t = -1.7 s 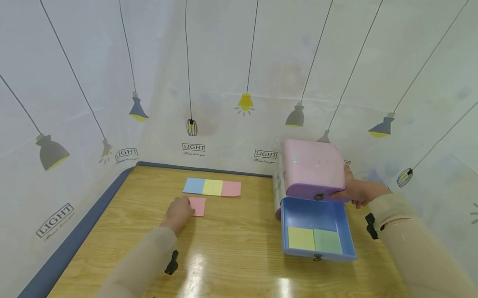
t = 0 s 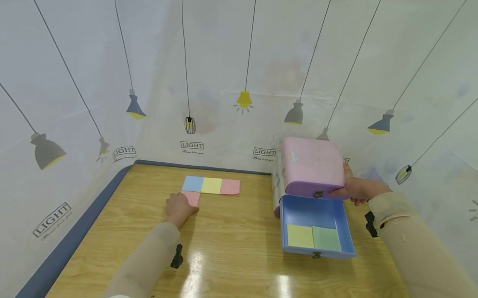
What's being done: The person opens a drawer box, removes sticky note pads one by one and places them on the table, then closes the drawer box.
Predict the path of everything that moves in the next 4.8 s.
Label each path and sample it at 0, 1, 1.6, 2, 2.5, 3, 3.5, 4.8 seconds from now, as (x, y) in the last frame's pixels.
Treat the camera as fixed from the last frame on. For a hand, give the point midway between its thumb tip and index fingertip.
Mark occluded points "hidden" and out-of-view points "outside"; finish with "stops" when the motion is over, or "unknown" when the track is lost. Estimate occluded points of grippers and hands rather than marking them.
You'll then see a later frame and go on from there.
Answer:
left hand: (193, 203) (194, 202) (212, 195) (234, 199) (261, 205) (289, 218) (307, 229) (316, 227)

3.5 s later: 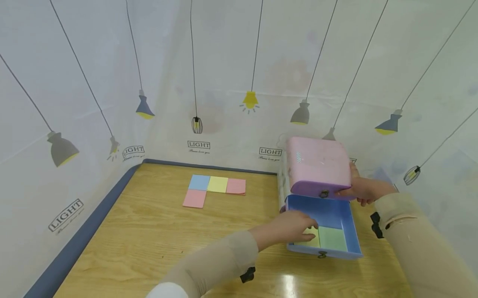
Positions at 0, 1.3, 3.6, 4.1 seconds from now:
green sticky note pad: (332, 238) (333, 238) (301, 227) (273, 223)
left hand: (313, 229) (322, 227) (291, 209) (267, 204)

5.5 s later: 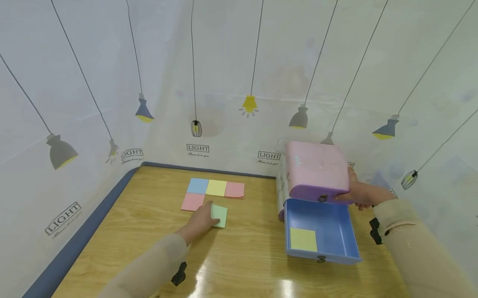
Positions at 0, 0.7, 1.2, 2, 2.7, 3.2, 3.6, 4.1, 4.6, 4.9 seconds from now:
green sticky note pad: (217, 216) (216, 215) (215, 210) (213, 204) stops
left hand: (217, 208) (226, 218) (221, 213) (221, 208) (221, 208) (229, 212) (239, 211) (261, 210) (281, 212) (291, 220)

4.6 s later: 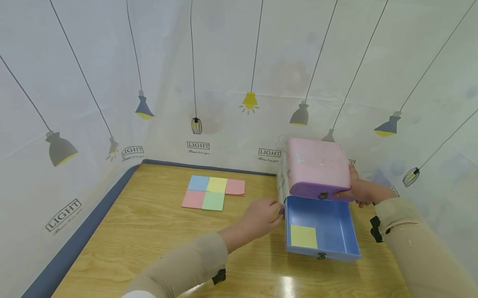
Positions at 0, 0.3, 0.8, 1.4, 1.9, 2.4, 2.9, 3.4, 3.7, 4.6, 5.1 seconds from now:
yellow sticky note pad: (304, 237) (304, 237) (304, 237) (304, 238) (306, 237) (308, 238) (309, 227) (279, 208) (257, 206) (238, 214) (239, 216)
left hand: (281, 209) (291, 218) (297, 227) (299, 231) (301, 227) (303, 228) (304, 218) (276, 198) (256, 196) (237, 205) (239, 215)

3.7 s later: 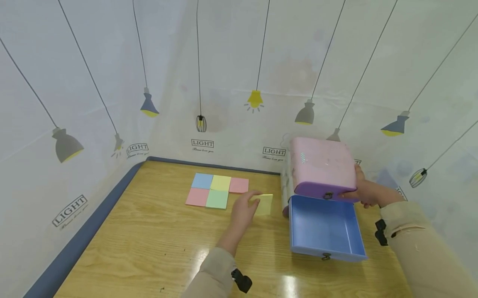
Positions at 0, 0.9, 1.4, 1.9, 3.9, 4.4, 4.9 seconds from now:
yellow sticky note pad: (261, 204) (241, 212) (243, 214) (242, 214) (238, 201) stops
left hand: (260, 195) (241, 203) (242, 213) (246, 219) (242, 206) (249, 206) (263, 211)

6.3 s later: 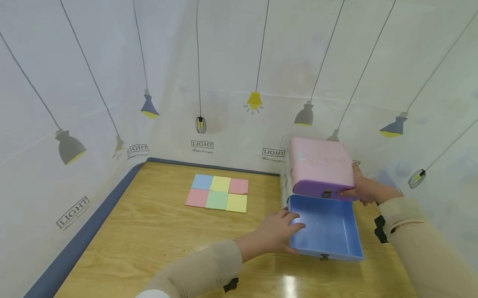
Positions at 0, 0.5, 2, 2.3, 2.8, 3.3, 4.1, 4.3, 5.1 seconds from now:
blue plastic drawer: (323, 228) (323, 227) (322, 211) (321, 208) (319, 205) stops
left hand: (299, 235) (298, 228) (292, 193) (293, 192) (292, 190) (291, 190) (292, 216) (300, 220) (304, 227)

